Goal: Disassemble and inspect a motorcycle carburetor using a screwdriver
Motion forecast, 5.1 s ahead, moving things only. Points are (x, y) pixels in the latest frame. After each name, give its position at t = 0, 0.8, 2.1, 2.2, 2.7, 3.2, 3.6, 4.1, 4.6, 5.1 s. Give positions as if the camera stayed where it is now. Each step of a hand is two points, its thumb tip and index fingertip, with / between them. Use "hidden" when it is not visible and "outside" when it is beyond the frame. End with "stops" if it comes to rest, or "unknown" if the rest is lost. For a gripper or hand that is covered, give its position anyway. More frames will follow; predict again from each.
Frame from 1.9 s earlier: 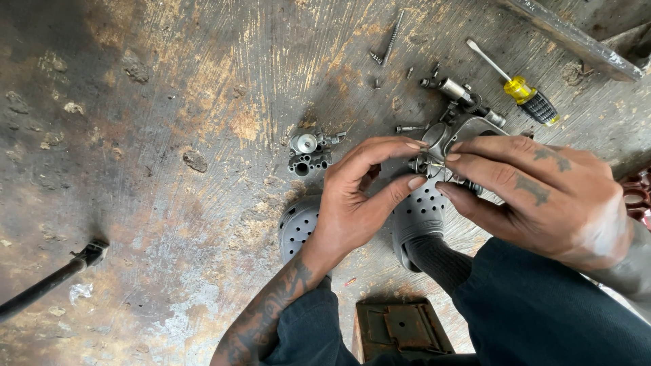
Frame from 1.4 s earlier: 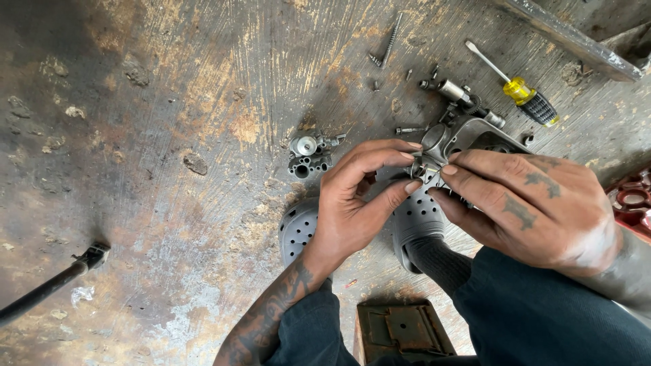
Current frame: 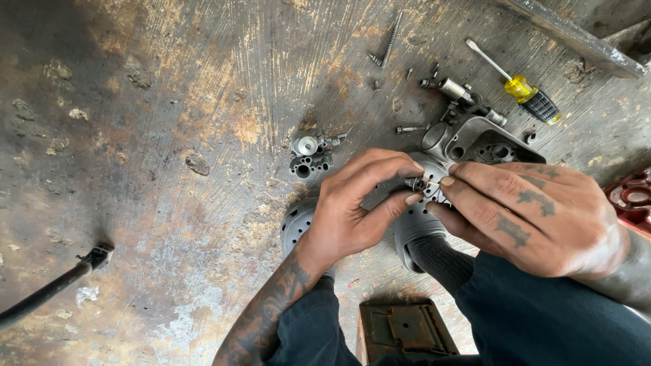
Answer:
throttle slide assembly with spring and cap: (430, 184) (427, 179) (438, 172) (439, 172) (442, 174) (443, 177) (446, 182) stops
left hand: (415, 201)/(416, 170) (414, 195)/(414, 166) (417, 192)/(425, 156) (418, 191)/(427, 156) (420, 189)/(430, 159) (425, 195)/(435, 162) (420, 195)/(435, 169) (423, 193)/(439, 166) (428, 199)/(438, 163) (428, 204)/(429, 161)
right hand: (440, 198)/(450, 185) (454, 196)/(437, 168) (454, 185)/(455, 156) (455, 185)/(455, 157) (457, 189)/(459, 159) (460, 187)/(461, 164) (455, 200)/(459, 177) (460, 192)/(458, 172) (463, 185)/(473, 176) (466, 194)/(469, 164)

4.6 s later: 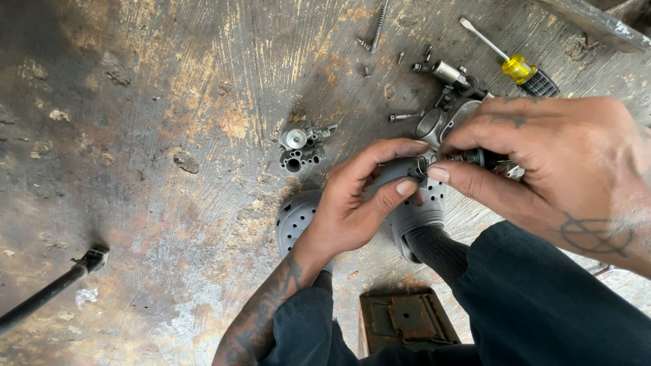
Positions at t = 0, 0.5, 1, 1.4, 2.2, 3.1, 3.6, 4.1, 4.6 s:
throttle slide assembly with spring and cap: (429, 165) (432, 166) (435, 169) (432, 168) (433, 172) (424, 170) (434, 181) (438, 181) (437, 192)
left hand: (412, 187)/(420, 149) (411, 193)/(408, 148) (413, 198)/(415, 156) (413, 193)/(415, 151) (415, 198)/(414, 161) (413, 194)/(410, 155) (416, 206)/(417, 167) (414, 207)/(414, 165) (418, 217)/(423, 173)
right hand: (445, 171)/(456, 161) (450, 180)/(451, 148) (455, 177)/(457, 150) (452, 177)/(452, 148) (454, 192)/(461, 153) (445, 174)/(439, 149) (459, 190)/(449, 162) (477, 192)/(458, 171) (471, 201)/(446, 176)

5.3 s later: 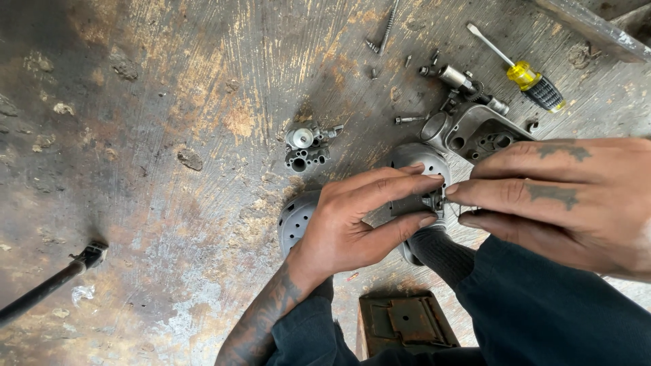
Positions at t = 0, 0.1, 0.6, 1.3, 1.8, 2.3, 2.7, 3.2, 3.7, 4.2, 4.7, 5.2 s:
throttle slide assembly with spring and cap: (444, 201) (442, 201) (439, 201) (431, 199) (435, 193) (425, 184) (423, 180) (417, 182) (415, 183) (414, 183) (412, 189) (404, 186)
left hand: (427, 225)/(433, 181) (426, 225)/(433, 182) (426, 224)/(429, 182) (419, 222)/(420, 182) (420, 214)/(420, 181) (404, 210)/(398, 172) (402, 209)/(393, 169) (401, 210)/(395, 172) (402, 210)/(393, 173) (399, 213)/(393, 173) (395, 217)/(391, 180) (394, 210)/(392, 177)
right hand: (477, 217)/(458, 193) (474, 215)/(455, 192) (474, 214)/(450, 187) (463, 205)/(441, 180) (460, 209)/(440, 174) (479, 220)/(476, 152) (470, 208)/(500, 149) (457, 206)/(472, 174) (458, 196)/(471, 189) (449, 202)/(450, 187) (446, 206)/(440, 202) (432, 203)/(425, 192)

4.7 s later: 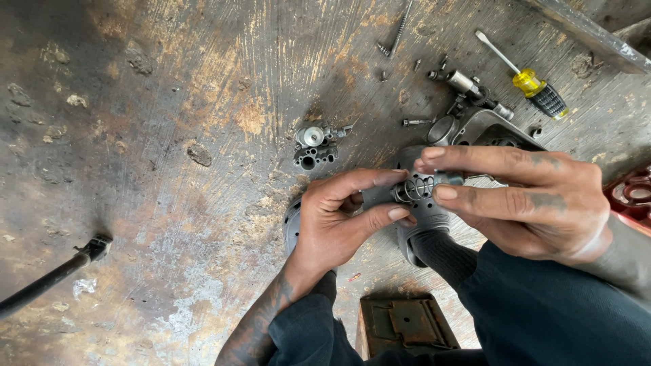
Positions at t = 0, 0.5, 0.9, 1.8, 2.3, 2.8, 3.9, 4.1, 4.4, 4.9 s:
grey metal carburetor body: (316, 146) (316, 146) (316, 146) (316, 146) (316, 146) (328, 153) outside hidden hidden hidden
throttle slide assembly with spring and cap: (415, 188) (408, 186) (412, 175) (417, 178) (438, 167) (456, 161) hidden hidden hidden hidden
left hand: (398, 216)/(396, 180) (397, 209)/(396, 178) (398, 204)/(394, 167) (404, 212)/(393, 156) (349, 199)/(320, 137) (335, 169)/(317, 123) outside unknown
right hand: (447, 206)/(443, 200) (434, 203)/(429, 190) (448, 191)/(458, 171) (462, 195)/(486, 174) (480, 184)/(506, 163) (497, 181)/(519, 158) unknown

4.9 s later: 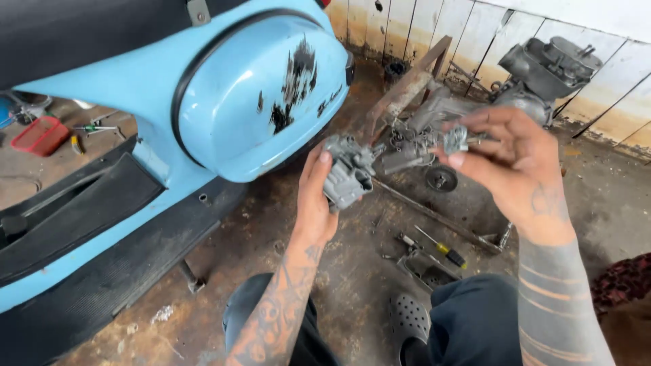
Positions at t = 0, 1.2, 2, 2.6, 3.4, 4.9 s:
throttle slide assembly with spring and cap: (426, 150) (425, 160) (423, 180) (410, 180) (407, 179) (417, 183)
left hand: (325, 154)/(336, 135) (329, 159)/(334, 128) (327, 164)/(335, 133) (330, 164)/(331, 130) (331, 163)/(332, 131) (374, 193)/(336, 133)
right hand: (455, 157)/(467, 117) (453, 178)/(469, 142) (452, 193)/(461, 161) (437, 195)/(445, 164) (429, 194)/(437, 162) (436, 194)/(435, 169)

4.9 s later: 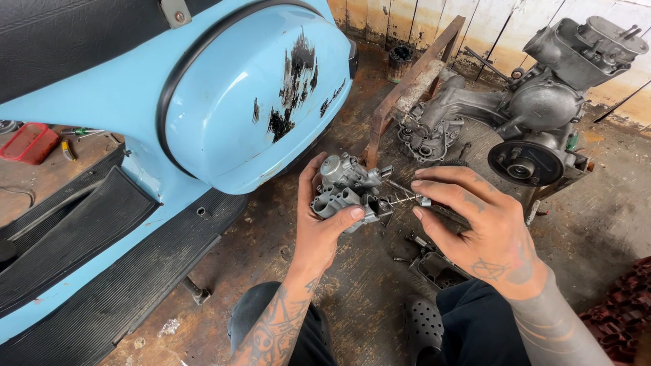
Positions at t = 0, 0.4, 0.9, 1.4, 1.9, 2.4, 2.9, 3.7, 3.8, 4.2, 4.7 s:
grey metal carburetor body: (347, 191) (352, 194) (347, 203) (342, 210) (343, 214) (341, 221) (340, 217) (352, 214) (358, 215) (364, 216) (364, 215)
throttle slide assembly with spring and cap: (401, 201) (402, 204) (399, 208) (399, 212) (399, 215) (400, 222) (393, 225) (388, 216) (388, 212) (389, 213) (394, 211)
left hand: (361, 214)/(326, 157) (364, 219)/(313, 172) (370, 228)/(297, 180) (371, 236)/(292, 188) (371, 238)/(292, 190) (370, 245)/(290, 196) (369, 245)/(289, 192) (357, 225)/(328, 188) (359, 220)/(341, 195) (362, 216)/(352, 201) (361, 219)/(356, 197)
right hand: (419, 213)/(416, 187) (421, 214)/(413, 190) (395, 224)/(410, 193) (395, 224)/(403, 190) (391, 229)/(406, 190) (391, 238)/(420, 213) (387, 241)/(407, 223) (394, 226)/(395, 192) (395, 222)/(394, 183) (398, 217)/(394, 183) (406, 217)/(409, 186)

